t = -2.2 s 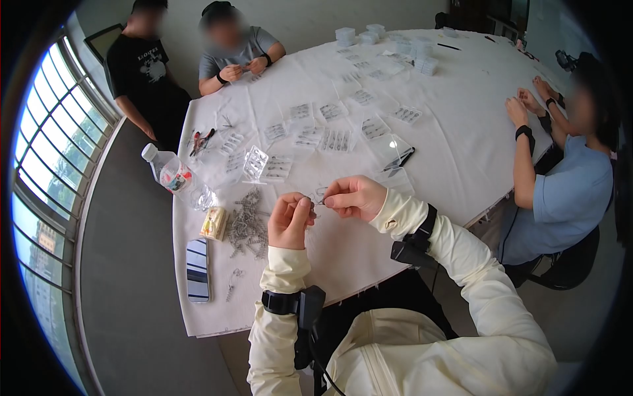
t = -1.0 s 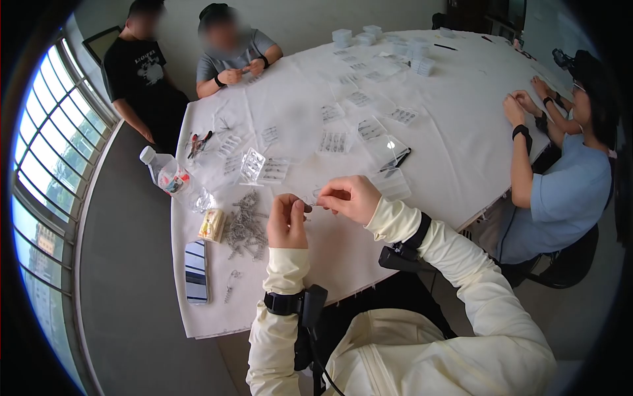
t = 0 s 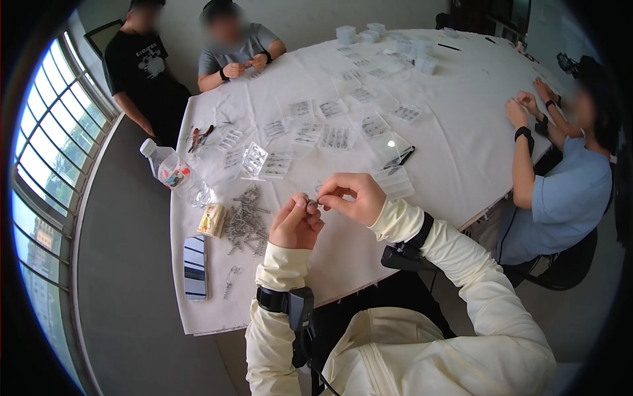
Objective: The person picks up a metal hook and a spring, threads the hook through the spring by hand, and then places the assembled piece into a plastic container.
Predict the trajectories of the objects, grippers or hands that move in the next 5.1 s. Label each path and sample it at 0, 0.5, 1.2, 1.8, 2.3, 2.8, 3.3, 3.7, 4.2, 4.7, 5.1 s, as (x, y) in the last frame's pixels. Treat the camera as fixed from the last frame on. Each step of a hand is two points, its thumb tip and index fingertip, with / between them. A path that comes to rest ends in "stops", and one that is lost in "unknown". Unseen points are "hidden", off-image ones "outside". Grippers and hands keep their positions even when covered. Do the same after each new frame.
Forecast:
left hand: (299, 199)/(306, 200) (299, 198)/(305, 199) (306, 199)/(309, 199) (313, 199)/(314, 199) (315, 200)/(315, 197) (315, 201)/(316, 200) (315, 201)/(315, 201) (317, 201)/(317, 198) (318, 205)/(319, 199) (306, 202)/(311, 197) (308, 202)/(312, 195)
right hand: (324, 201)/(321, 197) (325, 196)/(319, 206) (327, 197)/(323, 198) (327, 194)/(324, 192) (327, 196)/(327, 192) (327, 201)/(329, 195) (327, 203)/(329, 196) (326, 202)/(329, 195) (325, 207)/(327, 189) (328, 196)/(321, 199) (325, 201)/(320, 210)

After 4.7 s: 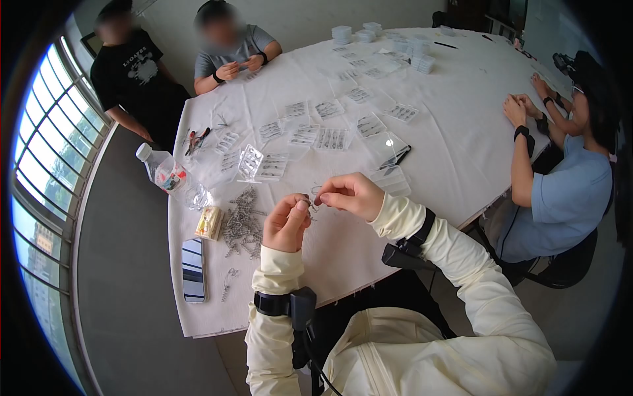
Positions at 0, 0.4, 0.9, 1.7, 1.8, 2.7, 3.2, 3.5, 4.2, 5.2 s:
right hand: (323, 198)/(316, 200) (320, 203)/(316, 212) (325, 195)/(321, 199) (320, 201)/(318, 200) (320, 199)/(316, 199) (322, 195)/(324, 189) (322, 193)/(317, 190) (321, 193)/(316, 190) (320, 192)/(321, 189) (322, 202)/(325, 197)

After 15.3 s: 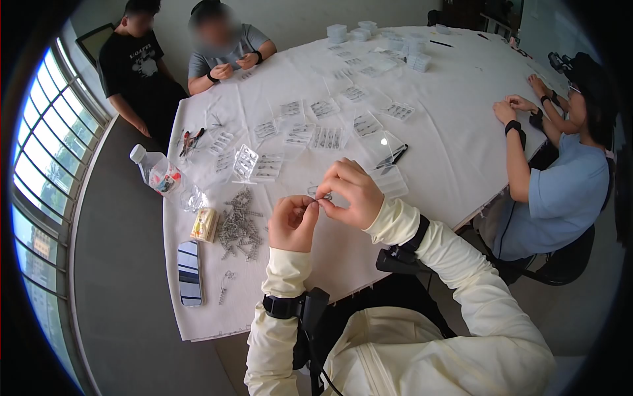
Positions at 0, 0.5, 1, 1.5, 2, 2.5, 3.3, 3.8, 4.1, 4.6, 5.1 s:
metal hook and spring assembly: (319, 199) (322, 198) (329, 196) (324, 197) (331, 191) (318, 197) (322, 198) (321, 200) (320, 199) (319, 198) (360, 193)
left hand: (314, 206)/(312, 203) (311, 205)/(311, 202) (310, 203)/(310, 200) (310, 208)/(308, 199) (302, 201)/(302, 196) (305, 202)/(303, 195) (305, 201)/(304, 196) (308, 206)/(307, 197) (310, 205)/(309, 202) (311, 203)/(310, 198) (342, 201)/(337, 187)
right hand: (325, 201)/(326, 196) (327, 201)/(327, 196) (331, 198)/(329, 194) (333, 192)/(335, 188) (335, 189)/(338, 184) (326, 196)/(324, 189) (322, 201)/(322, 193) (327, 191)/(327, 188) (327, 193)/(329, 187) (327, 200)/(329, 198) (345, 189)/(347, 186)

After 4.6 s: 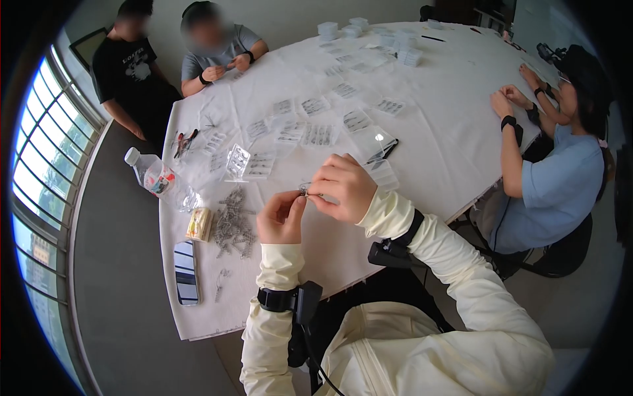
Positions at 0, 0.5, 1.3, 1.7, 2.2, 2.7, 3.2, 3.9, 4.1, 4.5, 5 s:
metal hook and spring assembly: (306, 193) (345, 186) (456, 117) (458, 118) hidden hidden hidden hidden hidden hidden hidden
left hand: (301, 199)/(300, 194) (332, 197)/(327, 183) (309, 194)/(303, 181) (252, 194)/(249, 186) (293, 219)/(285, 213) (286, 204)/(283, 199) (288, 199)/(290, 192) (294, 199)/(296, 195) (287, 197)/(288, 192) (294, 199)/(290, 194) (302, 203)/(296, 195)
right hand: (316, 195)/(318, 193) (334, 184)/(336, 181) (456, 108)/(456, 107) (360, 160)/(358, 156) (322, 168)/(317, 166) (309, 173)/(313, 171) (310, 191)/(308, 180) (309, 190)/(305, 180) (308, 193)/(305, 181) (307, 196)/(307, 184) (306, 195)/(298, 185)

